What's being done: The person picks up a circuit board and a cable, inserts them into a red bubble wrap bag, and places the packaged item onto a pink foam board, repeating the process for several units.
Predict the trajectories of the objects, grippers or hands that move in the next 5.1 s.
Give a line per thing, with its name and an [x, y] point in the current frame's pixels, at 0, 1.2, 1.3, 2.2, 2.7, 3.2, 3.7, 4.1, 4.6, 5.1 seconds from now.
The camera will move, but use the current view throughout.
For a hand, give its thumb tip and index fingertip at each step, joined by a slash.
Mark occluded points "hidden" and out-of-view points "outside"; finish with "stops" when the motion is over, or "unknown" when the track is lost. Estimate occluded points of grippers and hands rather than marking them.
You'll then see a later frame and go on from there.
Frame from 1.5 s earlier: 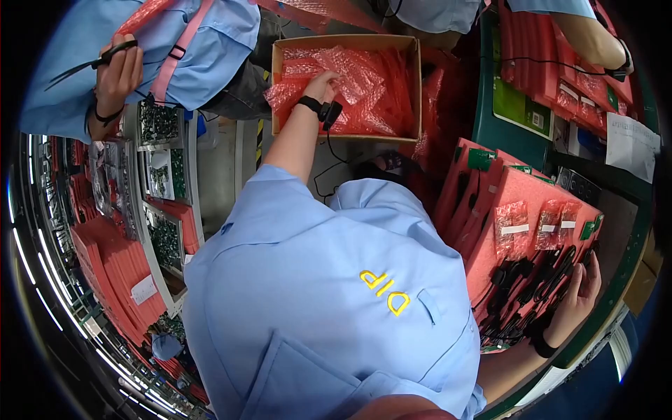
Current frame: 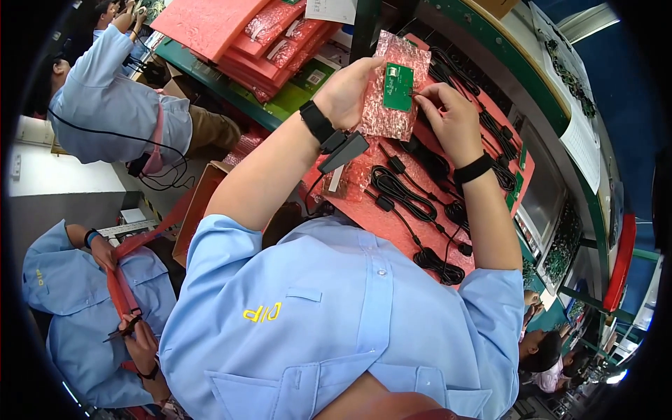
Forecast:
red bubble wrap bag: [393, 113] [413, 94] [404, 91] [423, 101] [412, 84] [403, 72] [407, 86] [428, 122] [424, 109] [400, 108]
strip of white tape: hidden hidden hidden hidden hidden hidden hidden hidden [480, 167] [407, 106]
left hand: [383, 63]/[408, 71] [405, 95]/[415, 78] [401, 93]/[411, 78] [407, 86]/[415, 81] [399, 82]/[407, 73] [395, 65]/[399, 60] [401, 81]/[405, 72] [410, 108]/[413, 93] [413, 103]/[418, 85] [397, 105]/[410, 90]
right hand: [419, 100]/[425, 95] [421, 92]/[419, 75] [416, 104]/[410, 87] [432, 93]/[437, 64] [524, 135]/[529, 112] [484, 206]/[479, 208] [473, 220]/[472, 220] [472, 250]/[473, 247] [478, 166]/[507, 115] [419, 115]/[439, 73]

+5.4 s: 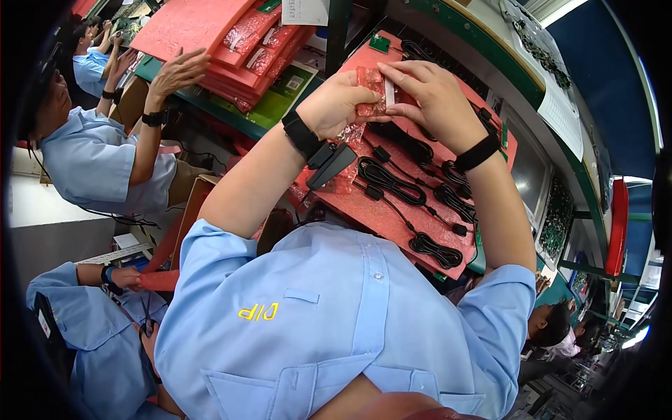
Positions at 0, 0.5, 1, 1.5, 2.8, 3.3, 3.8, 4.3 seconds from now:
red bubble wrap bag: [375, 91] [370, 56] [368, 69] stops
red bubble wrap bag: hidden hidden hidden [225, 224] [211, 172] [233, 193] hidden hidden
strip of white tape: [390, 91] [378, 68] stops
left hand: [379, 94]/[393, 82] [343, 74]/[339, 53] [240, 207]/[235, 205] [229, 218]/[227, 225] [211, 169]/[207, 165] [237, 192]/[236, 190] [252, 198]/[250, 198] [264, 197]/[266, 197]
right hand: [395, 103]/[388, 69] [379, 63]/[385, 63] [420, 34]/[425, 31] [414, 38]/[419, 35] [408, 44]/[411, 37] unknown

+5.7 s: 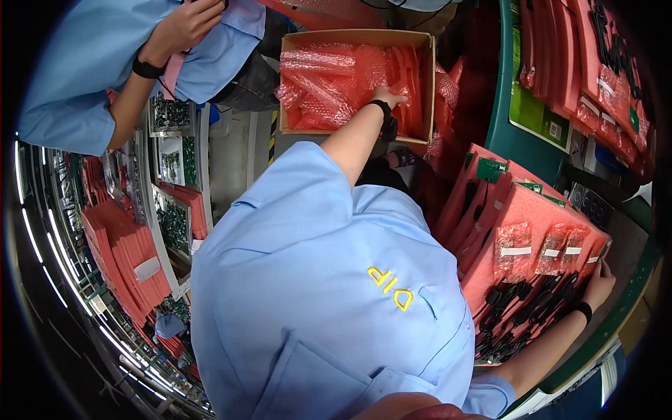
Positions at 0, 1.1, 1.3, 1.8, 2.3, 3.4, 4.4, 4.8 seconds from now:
red bubble wrap bag: [373, 71] [613, 271] [591, 275] [585, 269] [607, 269] [591, 283] [613, 229] [596, 249]
green circuit board with black cable: [606, 251] [583, 308] [597, 287] [598, 283] [602, 283] hidden hidden hidden
strip of white tape: hidden hidden hidden hidden hidden hidden [463, 302] [467, 352]
left hand: [406, 101]/[397, 95] [619, 271]/[620, 269] [613, 285]/[608, 293] [607, 279]/[603, 285] [603, 283]/[600, 286] [599, 293]/[594, 290] [616, 250]/[613, 248] [601, 273]/[601, 269]
right hand: [601, 262]/[602, 263] [580, 304]/[582, 301] [589, 293]/[588, 288] [591, 286]/[590, 281] [581, 304]/[594, 304] [575, 328]/[586, 324] [464, 308]/[464, 303] [463, 352]/[467, 349]

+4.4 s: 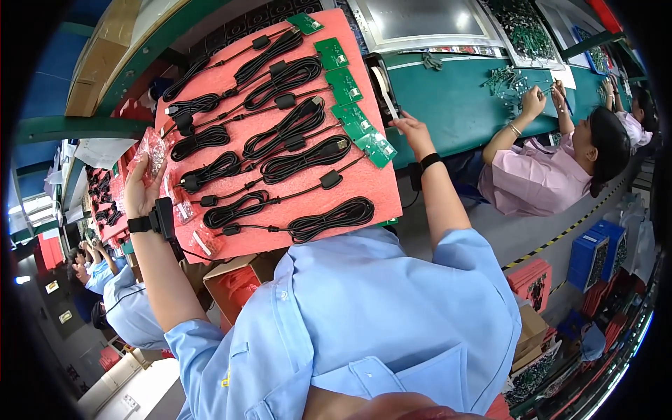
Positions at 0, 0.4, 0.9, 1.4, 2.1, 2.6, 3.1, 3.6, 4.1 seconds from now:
red bubble wrap bag: [150, 155] [164, 162] [155, 167] [161, 179] [184, 115] [170, 144] stops
red bubble wrap bag: hidden hidden hidden hidden hidden [273, 307] [251, 301] [185, 213] [322, 72]
green circuit board with black cable: [306, 23] [306, 23] [306, 23] [306, 23] hidden hidden hidden [307, 43] [267, 53]
strip of white tape: [395, 113] [422, 89] [151, 168] [160, 180] [187, 116] [169, 143] stops
left hand: [142, 160]/[146, 153] [152, 166]/[155, 155] [152, 189]/[147, 170] [155, 191]/[154, 172] [175, 295]/[170, 292] [273, 294]/[280, 291] [254, 302]/[255, 300] [185, 231]/[180, 219] [309, 75]/[321, 68]
right hand: [395, 115]/[391, 117] [420, 104]/[415, 99] [147, 183]/[142, 144] [163, 183]/[127, 184] [173, 116]/[176, 102] [154, 157]/[145, 146] [207, 122]/[207, 105] [322, 49]/[298, 24] [278, 69]/[272, 25]

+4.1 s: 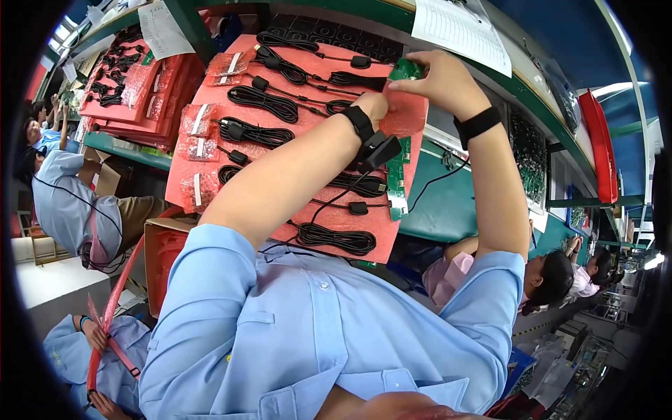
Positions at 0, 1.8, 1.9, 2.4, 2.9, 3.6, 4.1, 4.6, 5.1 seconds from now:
red bubble wrap bag: [404, 110] [406, 106] [405, 108] [398, 104] [399, 91] [399, 95] [400, 99] [414, 114] [424, 101]
strip of white tape: hidden hidden hidden hidden hidden [435, 177] [407, 101] [414, 116] [423, 106]
left hand: [396, 105]/[404, 107] [403, 94]/[417, 100] [403, 98]/[415, 104] [398, 79]/[415, 94] [405, 86]/[411, 92] [404, 94]/[409, 99] [400, 104]/[407, 97] [408, 113]/[417, 112] [336, 64]/[338, 52]
right hand: [401, 88]/[414, 56] [417, 97]/[412, 90] [418, 99]/[413, 92] [430, 103]/[419, 98] [415, 164]/[414, 169] [434, 175]/[434, 174] [411, 109]/[436, 88] [412, 136]/[411, 99] [425, 125]/[422, 87]

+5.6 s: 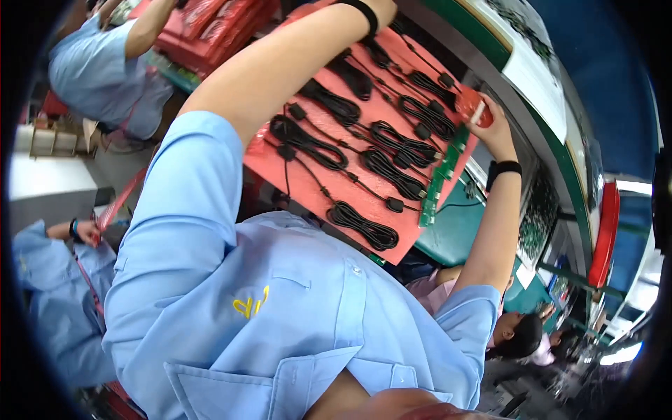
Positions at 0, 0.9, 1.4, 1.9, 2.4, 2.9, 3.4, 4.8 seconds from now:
red bubble wrap bag: hidden [183, 196] [155, 173] [427, 170] [460, 172] [461, 168] [462, 162] [469, 146]
green circuit board with black cable: [461, 136] [461, 136] [461, 136] [463, 147] [485, 132] [473, 151] [473, 147] hidden
left hand: [389, 19]/[390, 15] [190, 200]/[189, 213] [159, 171]/[160, 168] [416, 173]/[432, 160] [459, 165]/[462, 170] [465, 139]/[478, 148] [470, 144]/[480, 152] [472, 138]/[476, 145]
right hand: [475, 128]/[486, 100] [501, 163]/[509, 144] [472, 174]/[478, 158] [459, 149]/[476, 130] [498, 129]/[494, 126] [479, 144]/[478, 134] [478, 169]/[482, 163] [471, 180]/[466, 178]

